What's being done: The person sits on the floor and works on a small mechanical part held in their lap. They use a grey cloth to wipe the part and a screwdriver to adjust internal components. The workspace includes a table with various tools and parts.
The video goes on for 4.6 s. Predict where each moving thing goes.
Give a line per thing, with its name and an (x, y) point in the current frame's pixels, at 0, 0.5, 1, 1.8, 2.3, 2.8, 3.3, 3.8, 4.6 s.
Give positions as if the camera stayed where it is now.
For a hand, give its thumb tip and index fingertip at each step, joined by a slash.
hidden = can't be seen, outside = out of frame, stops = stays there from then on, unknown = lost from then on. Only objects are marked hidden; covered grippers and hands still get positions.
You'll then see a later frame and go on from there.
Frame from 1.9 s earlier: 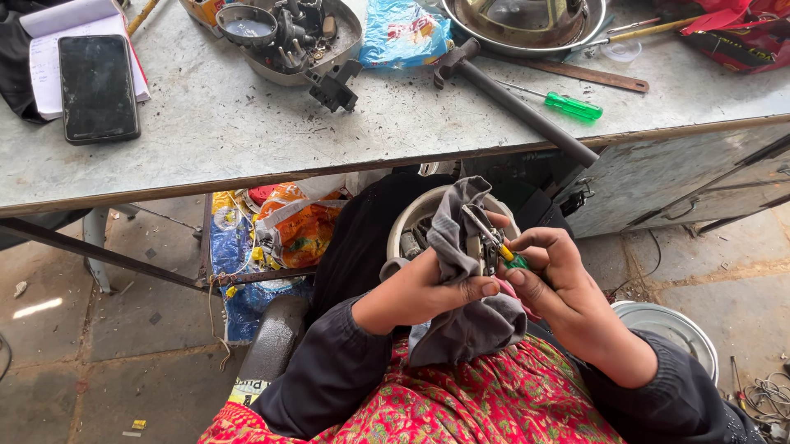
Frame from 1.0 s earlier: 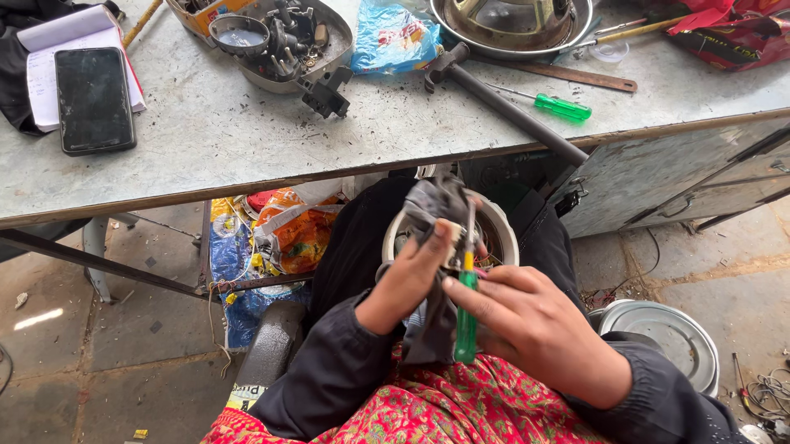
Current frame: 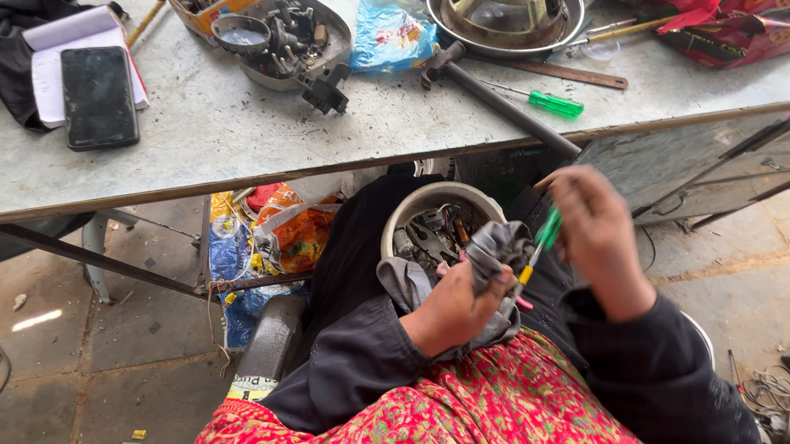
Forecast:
grey cloth: (491, 265) (460, 314) (453, 312) (430, 285) (426, 272) (444, 286) (453, 334) (452, 328) (438, 293)
green screwdriver with yellow band: (536, 257) (514, 224) (509, 222) (455, 257) (465, 261) (480, 238) (520, 288) (515, 267) (504, 225)
small square mechanical part: (511, 281) (487, 271) (468, 253) (435, 229) (439, 235) (443, 240) (492, 321) (495, 303) (436, 230)
left hand: (507, 276)/(500, 287) (469, 232)/(511, 255) (448, 215)/(488, 235) (406, 214)/(432, 203) (413, 215)/(420, 197) (426, 211)/(458, 214) (506, 283)/(522, 323) (493, 254)/(527, 289) (419, 201)/(458, 217)
right hand: (553, 189)/(547, 187) (543, 187)/(533, 186) (524, 227)/(538, 216) (481, 266)/(477, 306) (492, 293)/(476, 311) (485, 263)/(488, 233) (542, 237)/(522, 260) (525, 224)/(504, 259) (520, 246)/(519, 231)

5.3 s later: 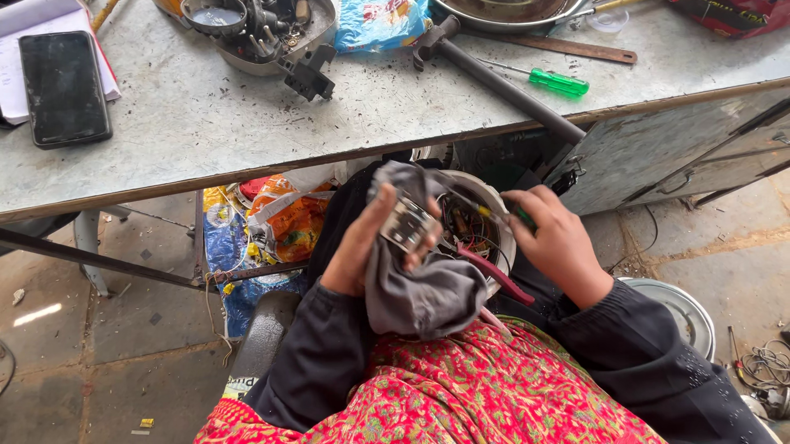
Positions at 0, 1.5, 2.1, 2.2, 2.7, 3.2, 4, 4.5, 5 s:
grey cloth: (420, 281) (430, 277) (439, 281) (439, 281) (448, 294) (436, 285) (433, 272) (442, 280) (444, 288)
green screwdriver with yellow band: (504, 216) (531, 216) (491, 237) (494, 233) (489, 250) (489, 243) (474, 241) (483, 244) (490, 260)
small square mechanical part: (406, 224) (422, 207) (440, 235) (441, 235) (466, 254) (442, 237) (407, 219) (419, 223) (434, 227)
left hand: (389, 187)/(435, 209) (437, 211)/(433, 191) (453, 231)/(456, 217) (452, 233)/(459, 219) (476, 259)/(488, 240) (445, 217)/(454, 209) (425, 210)/(419, 197) (443, 218)/(433, 206) (458, 230)/(453, 211)
right hand: (508, 218)/(505, 196) (524, 219)/(517, 203) (498, 243)/(491, 213) (509, 240)/(499, 209) (520, 229)/(501, 212) (506, 254)/(486, 232) (489, 262)/(486, 238) (489, 262)/(498, 239) (499, 263)/(479, 246)

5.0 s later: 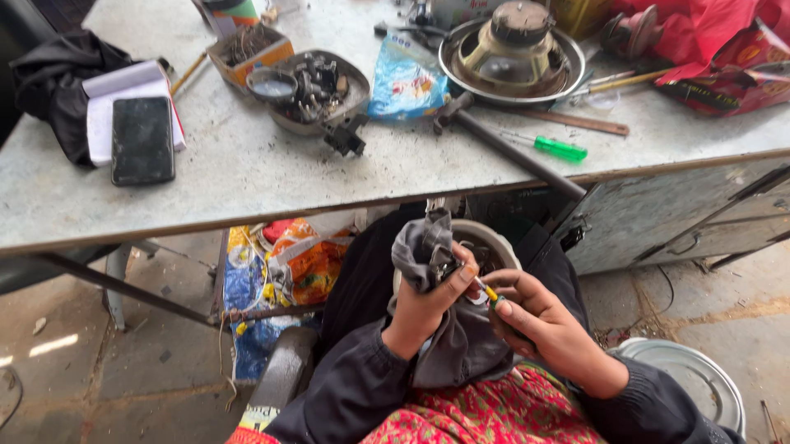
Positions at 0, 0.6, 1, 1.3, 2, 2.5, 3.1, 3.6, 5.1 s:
grey cloth: (454, 323) (446, 320) (467, 340) (470, 348) (457, 343) (461, 352) (454, 336) (445, 320) (457, 331)
green screwdriver with yellow band: (497, 301) (518, 299) (522, 310) (518, 306) (539, 306) (538, 305) (530, 290) (510, 326) (505, 320)
small square mechanical part: (447, 266) (450, 272) (487, 311) (486, 316) (482, 303) (492, 318) (477, 300) (449, 284) (464, 300)
left hand: (468, 270)/(464, 253) (414, 239)/(466, 231) (484, 280)/(502, 288) (491, 288)/(506, 286) (473, 266)/(506, 273) (488, 280)/(510, 307) (470, 267)/(497, 290) (438, 255)/(465, 259) (460, 277)/(477, 290)
right hand: (505, 303)/(487, 288) (521, 312)/(509, 293) (501, 320)/(498, 284) (498, 320)/(501, 295) (513, 313)/(510, 286) (513, 314)/(514, 301) (527, 314)/(515, 272) (519, 334)/(491, 303) (511, 346)/(488, 300)

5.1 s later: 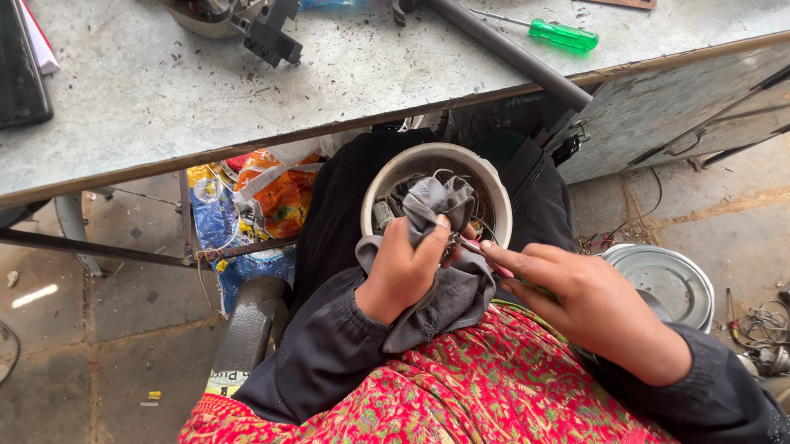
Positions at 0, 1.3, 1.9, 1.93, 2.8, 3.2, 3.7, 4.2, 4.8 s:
grey cloth: (444, 281) (439, 286) (438, 281) (438, 281) (434, 292) (447, 299) (442, 284) (424, 266) (428, 248)
green screwdriver with yellow band: (500, 265) (478, 245) (495, 247) (494, 245) (512, 243) (530, 251) (529, 222) (496, 248) (504, 269)
small square mechanical part: (452, 245) (444, 243) (449, 225) (448, 225) (457, 263) (461, 282) (439, 225) (404, 217) (442, 234)
left hand: (445, 219)/(466, 233) (440, 203)/(473, 218) (479, 230)/(473, 212) (477, 229)/(471, 212) (476, 255)/(478, 233) (493, 274)/(502, 253) (470, 229)/(474, 220) (437, 220)/(437, 204) (473, 246)/(472, 218)
right hand: (507, 293)/(480, 244) (491, 270)/(474, 233) (496, 263)/(489, 241) (496, 263)/(490, 241) (510, 255)/(506, 235) (545, 232)/(541, 228) (545, 230)/(532, 227) (514, 279)/(494, 243) (516, 286)/(507, 258)

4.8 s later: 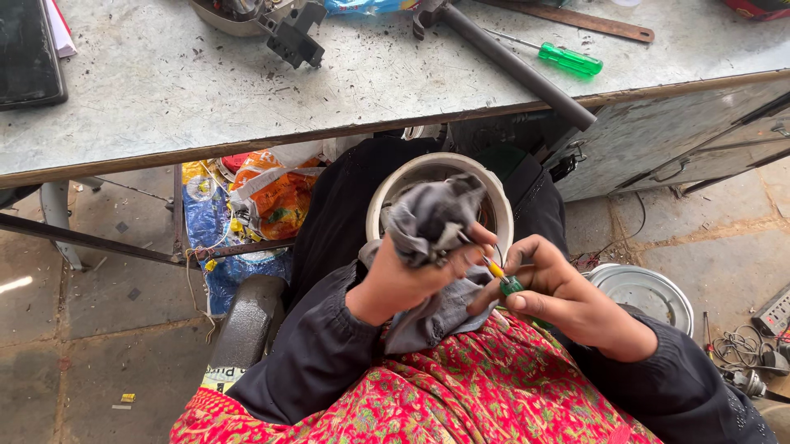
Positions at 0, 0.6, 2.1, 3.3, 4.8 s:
grey cloth: (434, 253) (446, 240) (433, 277) (444, 284) (437, 286)
small square mechanical part: (449, 241) (462, 261) (437, 244) hidden hidden
left hand: (479, 253)/(479, 226) (494, 256)/(486, 213) (408, 204)/(458, 204) (451, 212)/(436, 242) (438, 206)/(434, 255)
right hand: (515, 296)/(507, 268) (513, 291)/(512, 269) (515, 303)/(480, 259) (492, 287)/(473, 254) (500, 284)/(475, 264)

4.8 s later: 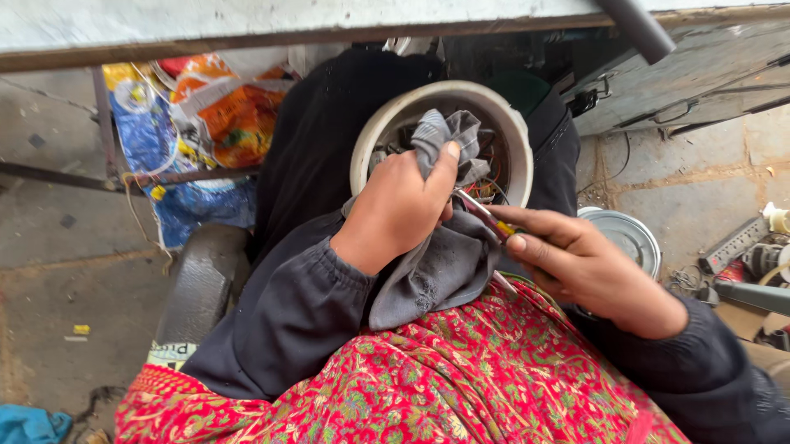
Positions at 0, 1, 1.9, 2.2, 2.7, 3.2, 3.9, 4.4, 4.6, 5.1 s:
grey cloth: (444, 244) (445, 245) (453, 184) (447, 232) (438, 230) (451, 215) (445, 239) stops
green screwdriver with yellow band: (507, 231) (555, 243) (508, 285) (510, 247) (507, 256) (514, 254) (508, 213) (507, 214) (485, 204) (541, 209)
small square mechanical part: hidden (457, 202) (492, 224) (453, 193) (447, 199) (454, 201) hidden hidden hidden (464, 193)
left hand: (454, 149)/(441, 208) (454, 141)/(503, 134) (484, 161)/(530, 180) (429, 122)/(492, 148) (426, 129)/(477, 131) (457, 140)/(479, 132) (466, 137)/(446, 183) (466, 143)/(436, 193) (468, 147)/(430, 191) (433, 116)/(499, 115)
right hand: (515, 244)/(485, 219) (543, 263)/(543, 216) (477, 258)/(495, 247) (508, 277)/(508, 229) (518, 289)/(507, 242) (544, 269)/(505, 242) (514, 231)/(490, 198) (512, 235)/(487, 191) (524, 246)/(490, 196) (539, 234)/(535, 201)

